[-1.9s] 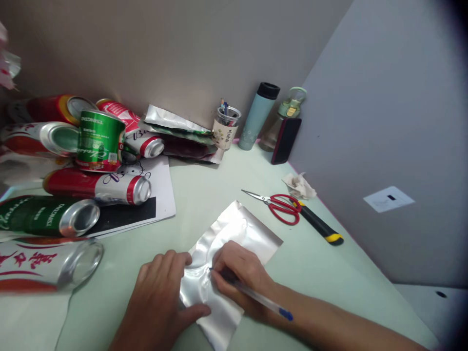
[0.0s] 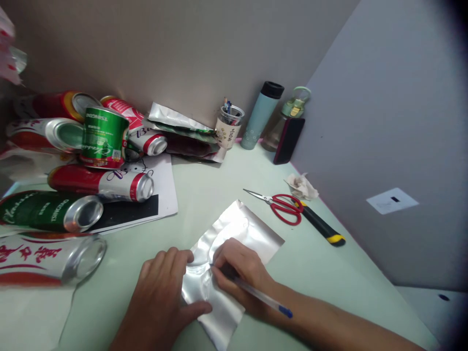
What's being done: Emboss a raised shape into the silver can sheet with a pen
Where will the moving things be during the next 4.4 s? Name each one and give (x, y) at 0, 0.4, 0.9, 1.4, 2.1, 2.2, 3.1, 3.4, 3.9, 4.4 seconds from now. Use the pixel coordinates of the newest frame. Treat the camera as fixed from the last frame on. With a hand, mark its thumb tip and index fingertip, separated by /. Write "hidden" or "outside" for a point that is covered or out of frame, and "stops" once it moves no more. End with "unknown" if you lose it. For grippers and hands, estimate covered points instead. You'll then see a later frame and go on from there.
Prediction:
silver aluminum can sheet: (225, 265) (226, 265) (224, 265) (227, 270) (226, 260) (227, 256) (216, 246) (213, 243) (211, 247) (211, 249)
clear ballpoint pen with blue end: (252, 291) (250, 289) (254, 274) (269, 221) (295, 230) (297, 230) (310, 242) stops
left hand: (199, 296)/(194, 266) (198, 298)/(194, 266) (195, 296)/(194, 267) (193, 299)/(196, 260) (174, 249)/(178, 236) (172, 246)/(179, 238) unknown
right hand: (217, 270)/(219, 275) (212, 275)/(214, 277) (219, 264)/(221, 270) (252, 217)/(254, 196) (279, 222)/(275, 199) (284, 220)/(278, 198) unknown

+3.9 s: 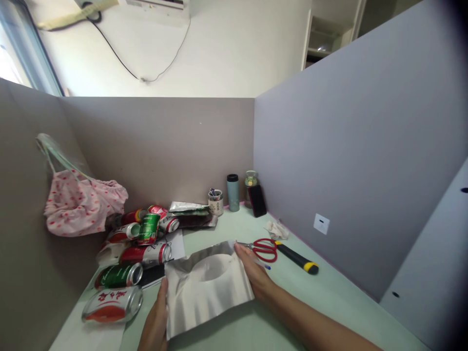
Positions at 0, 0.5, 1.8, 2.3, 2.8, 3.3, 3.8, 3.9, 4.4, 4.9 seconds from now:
silver aluminum can sheet: (208, 287) (208, 289) (209, 287) (211, 288) (210, 288) (218, 290) stops
clear ballpoint pen with blue end: (263, 265) (263, 265) hidden hidden hidden (252, 251) (247, 255) (243, 261) (249, 253) (243, 262)
left hand: (167, 279)/(172, 282) (167, 280)/(175, 281) (168, 278)/(179, 280) (171, 278)/(177, 278) (171, 278)/(177, 277) (162, 277)/(165, 271) (178, 283)/(176, 281) (181, 287)/(179, 281) (167, 280)/(165, 279) (181, 285)/(179, 282)

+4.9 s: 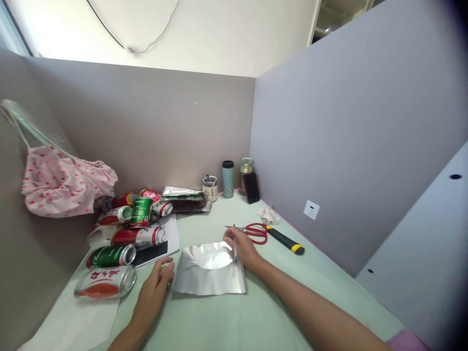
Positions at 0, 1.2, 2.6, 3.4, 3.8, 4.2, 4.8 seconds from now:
silver aluminum can sheet: (211, 269) (209, 270) (202, 278) (204, 288) (206, 302) (209, 298) (209, 290)
clear ballpoint pen with blue end: (235, 244) (236, 243) (233, 255) (237, 253) (234, 256) (235, 253) (236, 247)
left hand: (174, 265)/(173, 262) (179, 271)/(177, 254) (167, 258)/(162, 249) (163, 255)/(173, 257) (172, 260)/(180, 267) (170, 258)/(180, 264) (175, 262)/(175, 261)
right hand: (225, 238)/(226, 239) (226, 240)/(225, 239) (218, 249)/(213, 243) (220, 242)/(221, 249) (219, 244)/(223, 250) (222, 240)/(227, 246) (224, 235)/(229, 241)

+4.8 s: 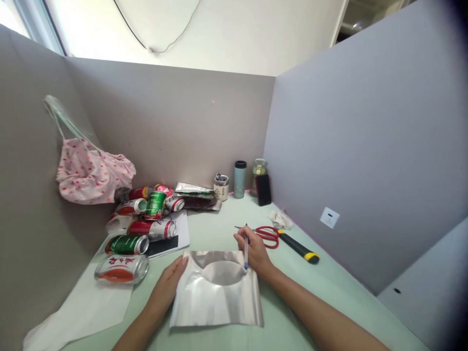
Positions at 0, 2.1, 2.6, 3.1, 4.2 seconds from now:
silver aluminum can sheet: (218, 288) (218, 281) (217, 288) (216, 294) (215, 298)
clear ballpoint pen with blue end: (246, 248) (240, 264) (259, 241) (224, 255) (223, 260)
right hand: (235, 235)/(240, 242) (229, 254)/(230, 257) (239, 228)/(228, 238) (211, 264)/(211, 265) (210, 268)/(211, 269)

